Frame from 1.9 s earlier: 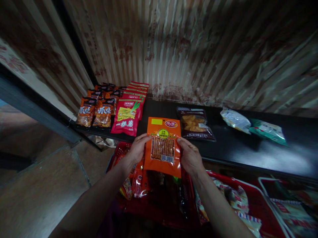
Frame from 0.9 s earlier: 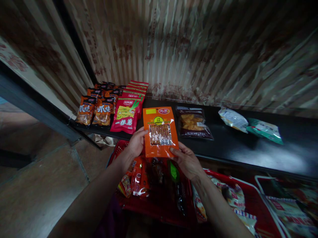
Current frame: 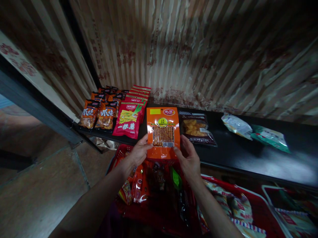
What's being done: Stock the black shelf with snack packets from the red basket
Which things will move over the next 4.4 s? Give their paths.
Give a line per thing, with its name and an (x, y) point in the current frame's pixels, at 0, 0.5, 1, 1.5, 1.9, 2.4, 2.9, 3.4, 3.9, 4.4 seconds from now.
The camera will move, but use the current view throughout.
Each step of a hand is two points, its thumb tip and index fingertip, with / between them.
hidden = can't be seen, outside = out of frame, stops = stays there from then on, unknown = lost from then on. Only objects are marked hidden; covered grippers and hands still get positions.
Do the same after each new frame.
orange snack stick packet: (163, 133) (168, 135) (173, 135) (174, 136) (169, 136) (164, 132) (163, 133) (164, 132) (164, 131) (164, 119)
left hand: (157, 146)/(157, 134) (167, 153)/(168, 138) (170, 156)/(172, 142) (163, 149)/(157, 134) (160, 146)/(159, 142) (156, 143)/(155, 140) (154, 144)/(155, 139) (154, 143)/(154, 139) (153, 139)/(153, 136) (152, 132)/(159, 125)
right hand: (175, 147)/(180, 136) (171, 153)/(176, 135) (173, 155)/(172, 142) (179, 146)/(177, 145) (174, 145)/(174, 142) (169, 150)/(171, 140) (168, 150)/(170, 141) (169, 150)/(170, 140) (170, 147)/(171, 139) (169, 132)/(170, 125)

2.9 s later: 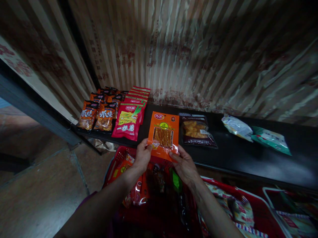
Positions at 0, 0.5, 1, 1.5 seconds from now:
orange snack stick packet: (163, 135) (165, 134) (164, 133) (164, 121)
left hand: (154, 147)/(155, 141) (154, 145)/(154, 141) (153, 141)/(153, 138) (152, 133)/(159, 127)
right hand: (169, 153)/(170, 143) (169, 152)/(171, 142) (170, 150)/(171, 141) (169, 134)/(170, 127)

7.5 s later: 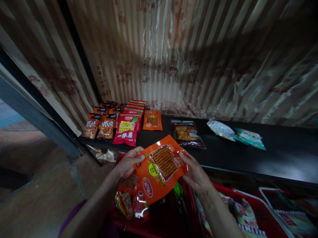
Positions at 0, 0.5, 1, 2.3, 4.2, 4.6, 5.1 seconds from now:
orange snack stick packet: (161, 167) (158, 158) (162, 143) (157, 166) (151, 163) (151, 160) (153, 162)
left hand: (146, 157)/(144, 156) (138, 148)/(143, 147) (147, 150)/(148, 142) unknown
right hand: (178, 154)/(175, 149) (175, 150)/(174, 148) (178, 149)/(175, 146) (164, 153)/(162, 150) (177, 147)/(183, 142) (163, 151)/(164, 150) (163, 152)/(163, 152)

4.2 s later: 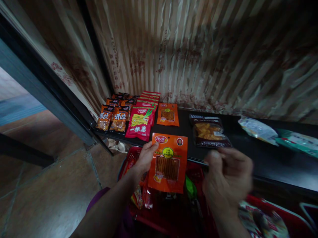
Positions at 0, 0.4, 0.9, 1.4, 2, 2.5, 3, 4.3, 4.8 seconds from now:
orange snack stick packet: (168, 163) (168, 160) (170, 162) (178, 161) (166, 144) (178, 135) (178, 136) (163, 138) (168, 138)
left hand: (160, 143)/(161, 143) (161, 142)/(162, 144) (162, 143)/(162, 144) (169, 152)/(169, 151) (158, 139)/(158, 139) (171, 153)/(170, 142) (172, 152)/(171, 144) (159, 141)/(168, 137) (167, 144)/(170, 138)
right hand: (206, 151)/(213, 145) (184, 152)/(183, 151) (183, 153)/(182, 152) (190, 150)/(190, 151) (181, 160)/(177, 156) (187, 153)/(186, 149) (185, 155)/(185, 149) (178, 167)/(175, 154) (171, 168)/(167, 152)

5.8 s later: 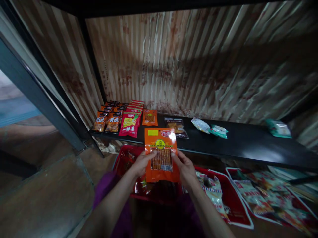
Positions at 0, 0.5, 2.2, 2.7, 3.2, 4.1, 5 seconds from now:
orange snack stick packet: (161, 155) (170, 199) (165, 192) (167, 190) (164, 181) (165, 183) (156, 166)
left hand: (158, 152)/(159, 151) (162, 193)/(163, 183) unknown
right hand: (171, 154)/(168, 150) (184, 196)/(180, 185) (184, 188)/(178, 179) (181, 182)/(179, 179) (179, 177)/(176, 170) (177, 173)/(175, 168) (167, 187)/(165, 175)

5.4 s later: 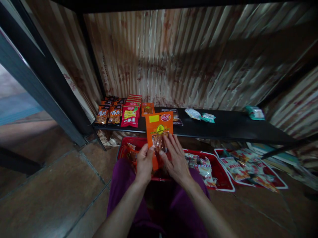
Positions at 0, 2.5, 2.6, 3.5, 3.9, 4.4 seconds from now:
orange snack stick packet: (160, 138) (161, 151) (165, 150) (156, 128) (154, 115) (150, 112)
left hand: (156, 146)/(157, 142) (157, 148)/(157, 150) (156, 149)/(156, 151) (151, 127)/(151, 128) (150, 117)/(148, 114) (149, 120)/(151, 116)

